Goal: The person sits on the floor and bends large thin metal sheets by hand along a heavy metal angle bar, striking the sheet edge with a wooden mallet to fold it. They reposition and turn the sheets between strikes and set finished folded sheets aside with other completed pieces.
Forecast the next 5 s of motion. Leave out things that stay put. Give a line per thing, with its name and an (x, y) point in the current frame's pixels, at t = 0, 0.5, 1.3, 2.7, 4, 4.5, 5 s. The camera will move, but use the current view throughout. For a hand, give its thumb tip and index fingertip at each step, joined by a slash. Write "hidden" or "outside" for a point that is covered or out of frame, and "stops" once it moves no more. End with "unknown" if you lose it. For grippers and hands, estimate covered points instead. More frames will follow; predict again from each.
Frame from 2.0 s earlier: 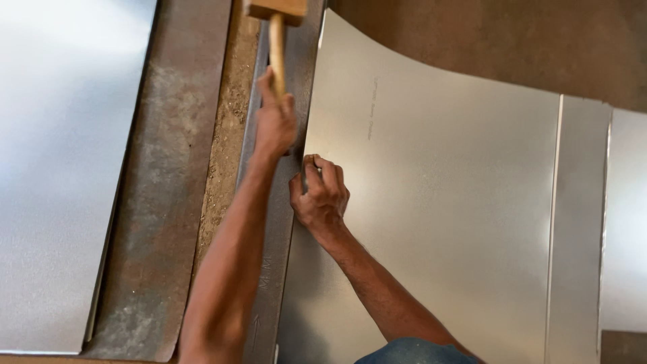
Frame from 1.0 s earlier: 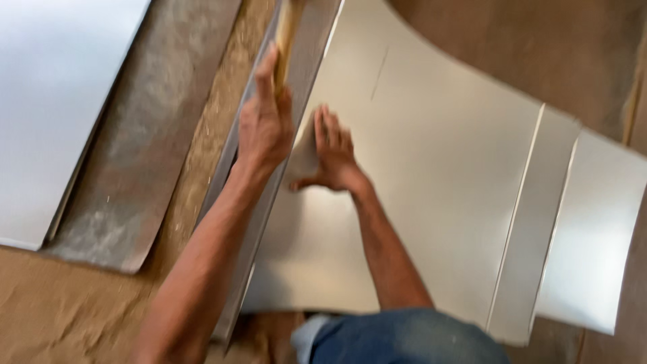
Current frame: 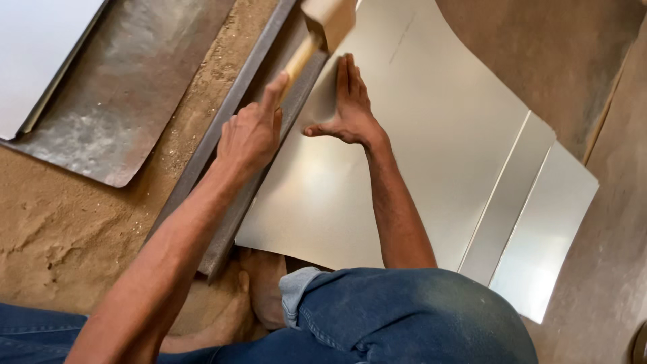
wooden mallet: (311, 42) (259, 73) (159, 182) (211, 175) (235, 125) (170, 70) (218, 60)
curved-edge metal sheet with a crease: (404, 157) (398, 150) (389, 195) (381, 205) (396, 190) (407, 180) (421, 181)
left hand: (283, 99)/(279, 59) (250, 157)/(232, 125) (177, 255)/(146, 235) (144, 244)/(160, 251) (201, 186)/(199, 204) (202, 157)/(204, 176) (216, 133)/(219, 157)
right hand: (297, 139)/(342, 50) (306, 137)/(344, 52) (292, 177)/(302, 125) (227, 228)/(283, 172) (250, 176)/(305, 136) (260, 150)/(316, 110) (281, 121)/(330, 84)

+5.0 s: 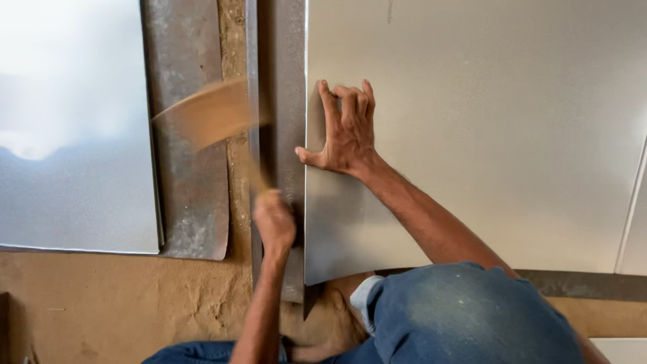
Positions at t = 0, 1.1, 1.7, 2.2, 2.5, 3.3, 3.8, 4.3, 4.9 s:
wooden mallet: (231, 129) outside outside outside outside outside (245, 65) (116, 191) (252, 211)
curved-edge metal sheet with a crease: (480, 131) (510, 86) (510, 88) (519, 84) (518, 84) (512, 97) (515, 101) (486, 99) (469, 107)
left hand: (258, 186)/(274, 199) (249, 79)/(261, 101) (221, 39)/(241, 50) outside/(265, 6) outside/(274, 13) (269, 86)/(280, 100) (279, 142)/(281, 154) (212, 201)/(237, 202) (281, 265)/(284, 274)
right hand: (298, 151)/(325, 87) (304, 36)/outside (301, 0)/outside outside (299, 49)/outside (298, 73)/outside (311, 128)/(341, 41) (293, 24)/outside (314, 128)/(321, 97)

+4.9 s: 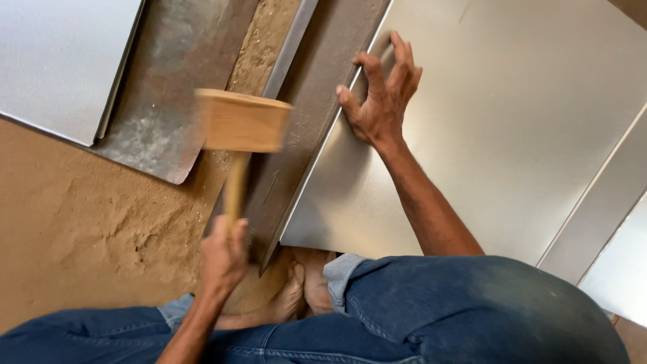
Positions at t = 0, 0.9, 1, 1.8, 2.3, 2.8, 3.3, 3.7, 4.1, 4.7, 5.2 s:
wooden mallet: (242, 150) (166, 244) (167, 242) (165, 303) (165, 303) (165, 303) (165, 303) (165, 303) (165, 303) (165, 303) (120, 293)
curved-edge metal sheet with a crease: (485, 136) (499, 209) (512, 203) outside (530, 320) (498, 218) (442, 150) (442, 149) (470, 129) (470, 133) (447, 181)
left hand: (239, 220)/(236, 231) (172, 282)/(156, 283) (167, 276)/(150, 276) (288, 191)/(295, 168) (345, 140)/(334, 118) (251, 245)/(237, 247) (181, 204)/(162, 191) (170, 206)/(164, 188) (243, 182)/(241, 175) (281, 199)/(267, 199) (166, 309)/(135, 282)
right hand: (336, 92)/(354, 66) (318, 228)/(289, 183) (315, 216)/(295, 167) (355, 362)/(380, 350) outside (358, 324)/(368, 325) (421, 286)/(433, 297) (435, 295)/(447, 298) (487, 279)/(502, 278) (503, 274)/(500, 273) (339, 188)/(326, 167)

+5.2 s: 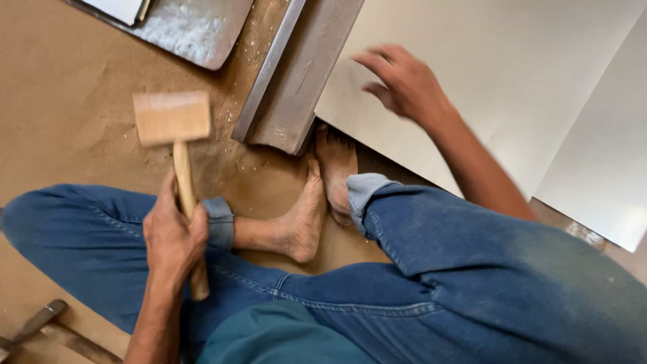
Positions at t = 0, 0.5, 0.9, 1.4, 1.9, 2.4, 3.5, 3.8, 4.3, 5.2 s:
wooden mallet: (180, 150) (277, 104) (271, 97) (286, 110) (209, 103) (303, 48) outside outside outside outside
curved-edge metal sheet with a crease: (480, 66) (485, 69) (489, 57) (491, 56) (485, 62) (501, 20) outside outside stops
left hand: (204, 205)/(176, 173) (273, 186)/(260, 153) (273, 191)/(250, 162) (275, 185)/(255, 156) (259, 192)/(242, 168) (289, 134)/(276, 104) outside outside outside outside
right hand: (374, 92)/(367, 64) (359, 72)/(364, 59) (361, 74)/(355, 55) (364, 63)/(366, 52) (362, 76)/(366, 58) outside outside outside outside outside

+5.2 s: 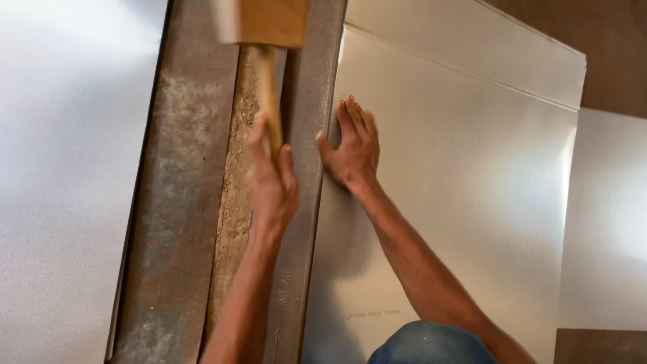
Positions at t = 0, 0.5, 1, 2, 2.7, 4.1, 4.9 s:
wooden mallet: (265, 49) (293, 86) (275, 149) (202, 313) (237, 318) (265, 300) (251, 297)
curved-edge metal sheet with a crease: (447, 177) (444, 188) (434, 193) (417, 196) (399, 200) (413, 215) (415, 207)
left hand: (288, 141)/(266, 115) (285, 171)/(269, 147) (277, 225)/(259, 209) (265, 348)/(257, 346) outside outside outside
right hand: (323, 130)/(343, 99) (326, 135)/(344, 103) (344, 127)/(339, 102) (316, 151)/(324, 123) (318, 196)/(321, 162) (328, 198)/(332, 167) (335, 183)/(342, 152)

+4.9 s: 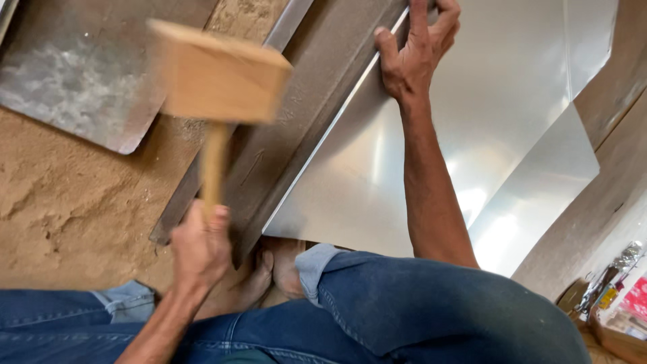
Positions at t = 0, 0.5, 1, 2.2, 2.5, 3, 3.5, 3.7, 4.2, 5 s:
wooden mallet: (221, 117) (278, 122) (215, 81) (295, 32) outside outside outside outside outside outside
curved-edge metal sheet with a crease: (450, 106) (451, 107) (452, 108) (465, 97) (464, 92) (465, 95) (469, 92) (476, 87) (483, 82) (488, 89)
left hand: (222, 212)/(218, 216) (240, 191)/(234, 199) (245, 169)/(241, 179) (275, 124)/(267, 137) (292, 84)/(285, 101) (315, 42)/(306, 67) (310, 9)/(307, 34) outside/(310, 26) outside outside
right hand: (383, 33)/outside (409, 2)/outside outside outside outside outside outside outside outside outside

